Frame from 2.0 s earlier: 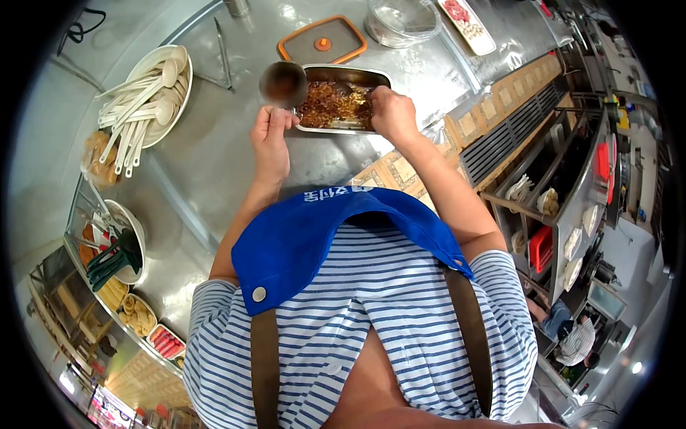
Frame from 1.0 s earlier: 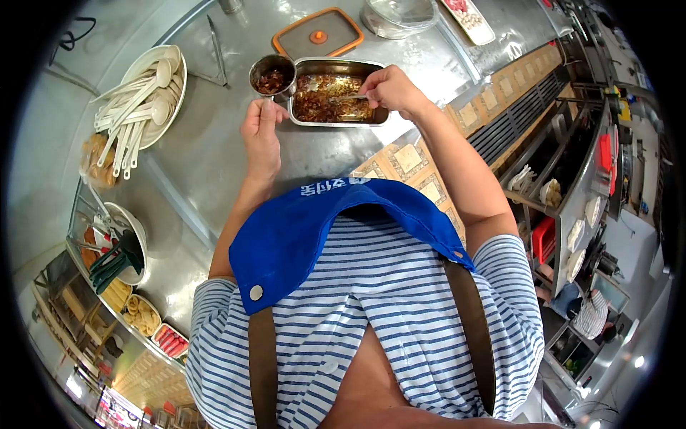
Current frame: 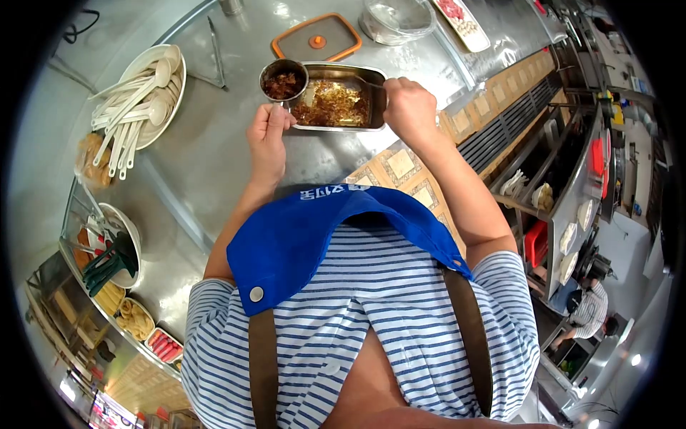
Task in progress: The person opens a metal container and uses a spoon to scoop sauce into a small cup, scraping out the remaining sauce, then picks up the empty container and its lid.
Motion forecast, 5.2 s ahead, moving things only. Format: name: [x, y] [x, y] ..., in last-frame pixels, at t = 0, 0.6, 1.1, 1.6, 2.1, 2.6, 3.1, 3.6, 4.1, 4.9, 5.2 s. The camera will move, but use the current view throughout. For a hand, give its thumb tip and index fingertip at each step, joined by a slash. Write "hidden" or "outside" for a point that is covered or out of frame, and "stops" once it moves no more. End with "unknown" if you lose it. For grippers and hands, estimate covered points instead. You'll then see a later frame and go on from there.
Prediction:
small metal cup: [284, 82] [278, 81] [277, 81] [299, 78] [286, 82] [288, 80] [287, 82] [274, 83] [286, 83] [281, 80] [275, 80]
metal spoon: [362, 82] [333, 107] [336, 108] [352, 67] [354, 71] [350, 93] [325, 112] [348, 87] [317, 77] [321, 115] [342, 111]
right hand: [392, 99]/[389, 90] [350, 102]/[349, 97] [363, 105]/[350, 105] [394, 77]/[380, 69] [389, 90]/[379, 76] [366, 96]/[364, 87] [344, 111]/[337, 111] [388, 93]/[372, 89] [362, 98]/[349, 78] [348, 115]/[341, 114] [367, 111]/[356, 109]

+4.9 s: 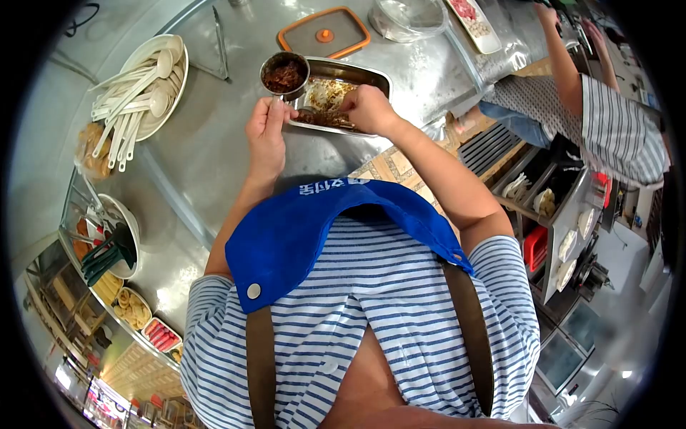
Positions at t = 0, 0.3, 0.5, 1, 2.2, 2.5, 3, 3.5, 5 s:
small metal cup: [285, 75] [279, 76] [282, 77] [282, 81] [250, 86] [242, 117] [249, 113] stops
metal spoon: [325, 110] [346, 108] [356, 88] [313, 78] [360, 54] [389, 90] [385, 99] [391, 99] [206, 79]
rectangular metal container: [340, 97] [340, 97] [340, 97] [340, 97] [340, 97] [340, 97] [340, 97] [342, 96] [172, 119]
left hand: [279, 103]/[285, 112] [272, 102]/[280, 113] [273, 102]/[280, 114] [279, 106]/[285, 120] [250, 112]/[258, 122] [235, 135]/[241, 144] [232, 127]/[231, 125] [300, 116]/[294, 120] [136, 171]/[151, 137]
right hand: [352, 112]/[346, 111] [372, 110]/[361, 107] [395, 96]/[381, 92] [354, 96]/[341, 78] [396, 76]/[385, 67] [418, 109]/[409, 101] [413, 119]/[405, 112] [416, 119]/[410, 111] [248, 70]/[236, 67]

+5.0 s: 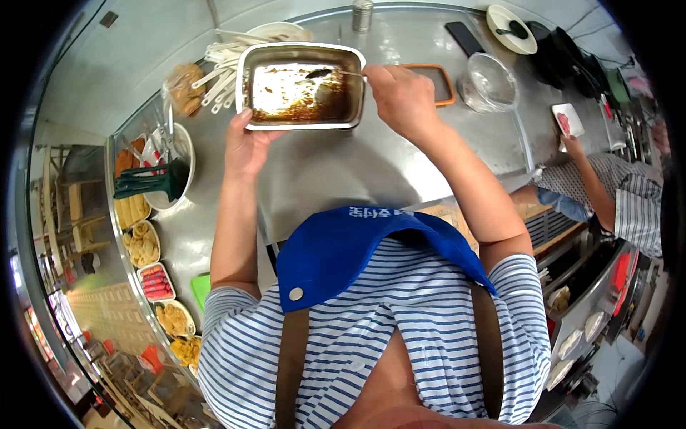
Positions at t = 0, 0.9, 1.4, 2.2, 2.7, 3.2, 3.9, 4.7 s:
metal spoon: [342, 72] [346, 62] [363, 88] [352, 102] [346, 102] [348, 100] [338, 99] [340, 85]
rectangular metal container: [300, 87] [312, 83] [320, 91] [328, 92] [333, 94] [339, 96] [337, 93] [332, 90]
left hand: [247, 110]/[268, 94] [265, 104]/[266, 75] [288, 118]/[265, 74] [304, 123]/[280, 74] unknown
right hand: [375, 82]/[369, 75] [375, 84]/[367, 77] [386, 97]/[386, 99] [380, 117]/[370, 105] [372, 111]/[362, 99] [380, 110]/[368, 98] [367, 114]/[357, 98] [367, 113]/[356, 95]

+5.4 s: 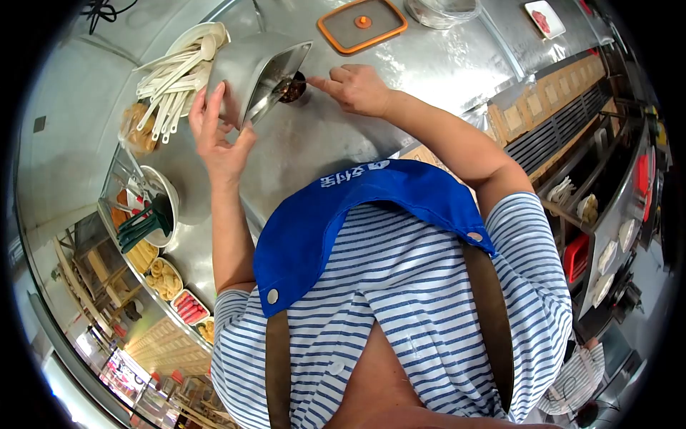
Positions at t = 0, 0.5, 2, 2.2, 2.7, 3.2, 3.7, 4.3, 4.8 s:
metal spoon: [297, 80] [306, 85] [232, 80] [221, 98] [215, 65] [230, 93] [277, 79] [288, 54] [279, 47]
rectangular metal container: [260, 79] [258, 77] [235, 77] [237, 73] [236, 72] [247, 72] [247, 73] [250, 66] [239, 60]
left hand: [248, 124]/[223, 86] [241, 122]/[216, 83] [201, 121]/[190, 92] [197, 120]/[190, 91] [196, 116]/[190, 88] [207, 114]/[194, 85] [212, 111]/[191, 79] [216, 100]/[207, 112] [202, 98]/[198, 108]
right hand: [336, 95]/[310, 78] [344, 95]/[320, 82] [262, 85]/[243, 74] [253, 102]/[235, 95] [246, 84]/[231, 73] [267, 91]/[250, 87] [309, 74]/[286, 72] [324, 66]/[309, 55] [311, 59]/[296, 50]

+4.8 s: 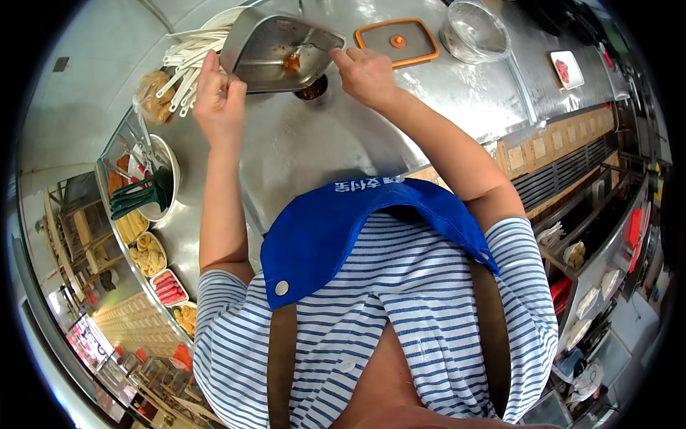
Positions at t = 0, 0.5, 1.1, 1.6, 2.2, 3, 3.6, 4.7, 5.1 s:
metal spoon: [318, 48] [314, 70] [326, 87] [329, 76] [327, 80] [326, 90] [323, 82] [321, 82] hidden
rectangular metal container: [281, 51] [284, 55] [282, 55] [275, 52] [268, 51] [272, 50] [268, 52] [272, 38] [387, 28]
orange-rimmed lid: [397, 42] [397, 42] [397, 42] [397, 42] [397, 42] [397, 42] [397, 42] [399, 52] [470, 122]
left hand: [236, 79]/[230, 88] [243, 88]/[237, 97] [246, 87]/[240, 97] [229, 79]/[226, 83] [221, 78]/[218, 83] [228, 77]/[226, 84] [221, 77]/[219, 84] [229, 84]/[228, 88] [315, 48]/[303, 57]
right hand: [346, 67]/[335, 55] [346, 82]/[327, 70] [359, 101]/[341, 88] [361, 98]/[344, 83] [356, 98]/[344, 86] [347, 94]/[343, 90] [332, 77]/[335, 85] [432, 63]/[436, 69] [495, 144]/[498, 148]

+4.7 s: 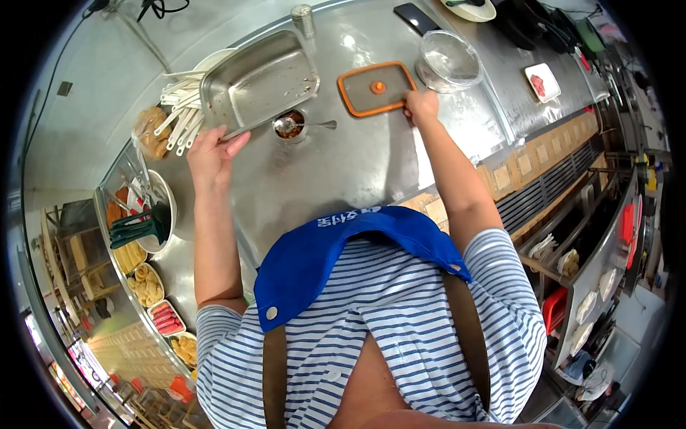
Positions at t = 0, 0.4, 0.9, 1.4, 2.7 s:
rectangular metal container: [259, 84] [360, 71] [536, 173] [572, 165] [620, 125]
orange-rimmed lid: [377, 88] [446, 150] [532, 254] [563, 245] [631, 168]
left hand: [222, 127]/[221, 131] [296, 95]/[286, 104] [511, 163]/[510, 160] [561, 156]/[562, 155] [617, 119]/[615, 119]
right hand: [409, 96]/[413, 102] [473, 168]/[476, 172] [526, 273]/[528, 274] [551, 262]/[551, 263] [628, 177]/[628, 177]

